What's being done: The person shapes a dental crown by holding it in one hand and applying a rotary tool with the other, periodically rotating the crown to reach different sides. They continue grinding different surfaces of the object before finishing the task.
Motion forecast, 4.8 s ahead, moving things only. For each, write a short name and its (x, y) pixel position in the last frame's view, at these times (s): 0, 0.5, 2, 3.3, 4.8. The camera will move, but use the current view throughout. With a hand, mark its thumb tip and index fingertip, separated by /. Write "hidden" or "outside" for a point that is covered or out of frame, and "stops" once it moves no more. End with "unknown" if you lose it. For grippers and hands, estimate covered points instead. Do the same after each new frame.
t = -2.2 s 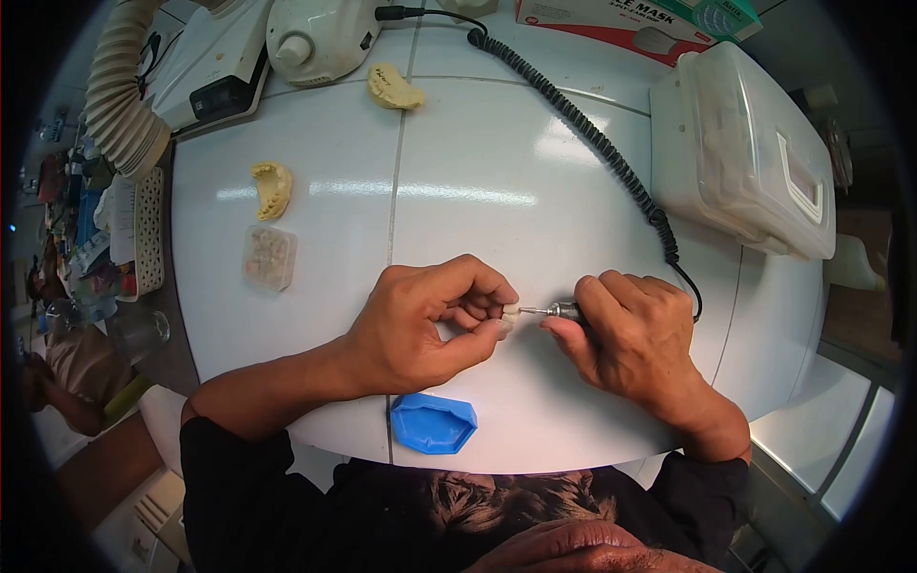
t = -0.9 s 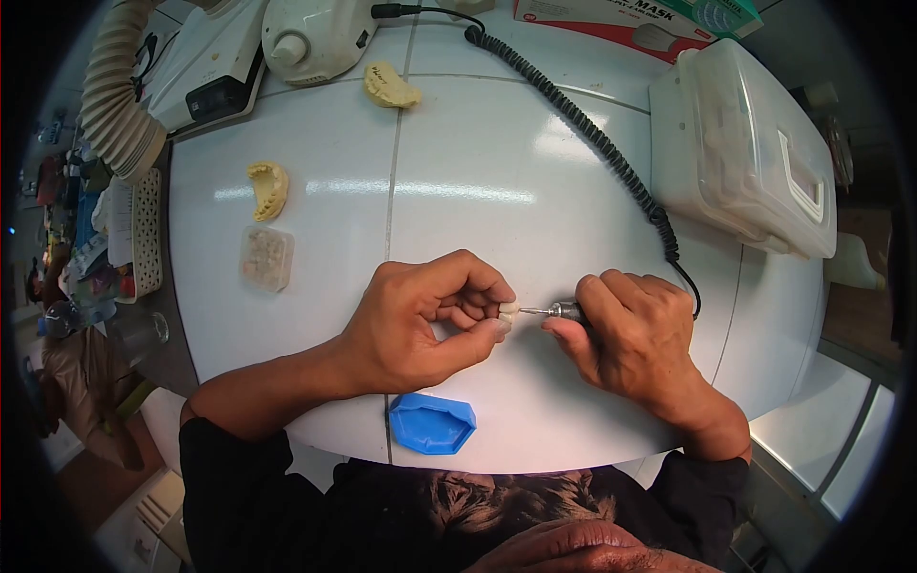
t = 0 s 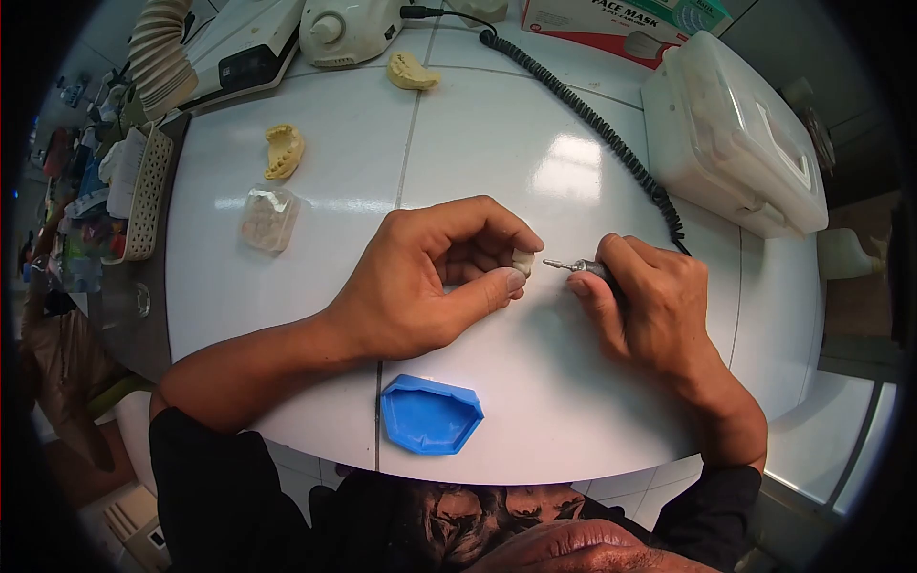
small white dental crown: (523, 261) (520, 257) (521, 275) stops
rotary handpiece with coiled cord: (592, 268) (590, 273) (578, 281) stops
left hand: (512, 289)/(524, 249) (515, 281)/(519, 248) (516, 298)/(511, 274) stops
right hand: (565, 278)/(614, 285) (561, 282)/(612, 286) (549, 297)/(607, 291) stops

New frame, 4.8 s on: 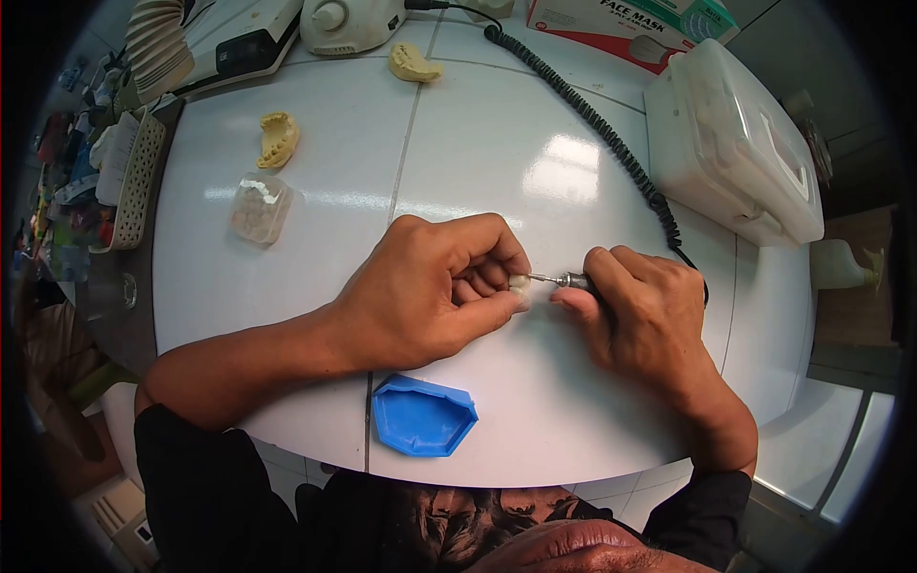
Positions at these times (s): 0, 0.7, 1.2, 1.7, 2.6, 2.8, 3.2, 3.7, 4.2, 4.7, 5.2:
left hand: (511, 303)/(509, 278) (512, 297)/(522, 261) (513, 296)/(512, 262) (513, 297)/(510, 266) (512, 300)/(509, 269) stops

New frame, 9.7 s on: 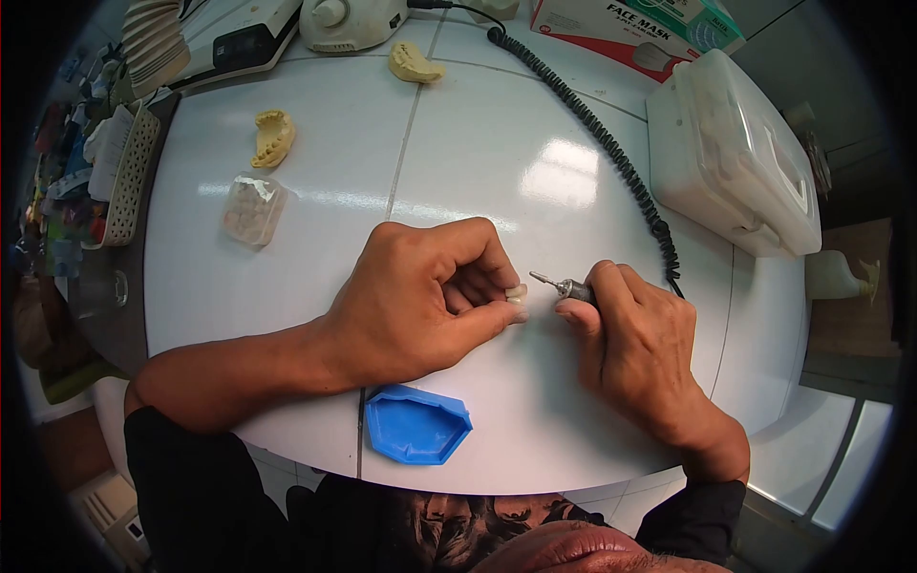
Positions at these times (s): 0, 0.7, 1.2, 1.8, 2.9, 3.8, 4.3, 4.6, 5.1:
rotary handpiece with coiled cord: (577, 291) (575, 303) (577, 303) (579, 303) (576, 306) (564, 312) (562, 312) (575, 305) (581, 302)
left hand: (511, 318)/(497, 288) (507, 319)/(512, 289) (510, 321)/(507, 291) (506, 322)/(508, 293) (508, 323)/(519, 296) (512, 327)/(506, 298) (515, 329)/(506, 299) (509, 322)/(511, 295) (510, 309)/(530, 279)
right hand: (546, 306)/(602, 314) (549, 317)/(602, 317) (550, 316)/(602, 317) (554, 316)/(604, 316) (556, 319)/(603, 313) (537, 327)/(593, 322) (536, 328)/(593, 322) (549, 316)/(599, 317) (555, 314)/(604, 317)

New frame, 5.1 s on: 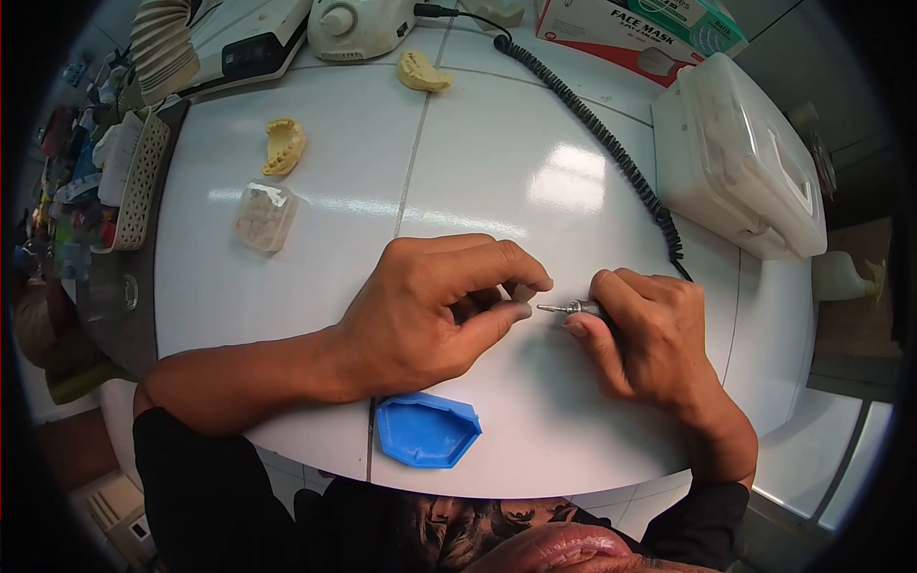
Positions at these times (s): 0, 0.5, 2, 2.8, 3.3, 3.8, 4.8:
left hand: (518, 314)/(537, 284) (522, 328)/(514, 295) (511, 328)/(505, 306) (513, 321)/(509, 306) (514, 324)/(503, 314) (514, 323)/(502, 312) (514, 324)/(510, 306)

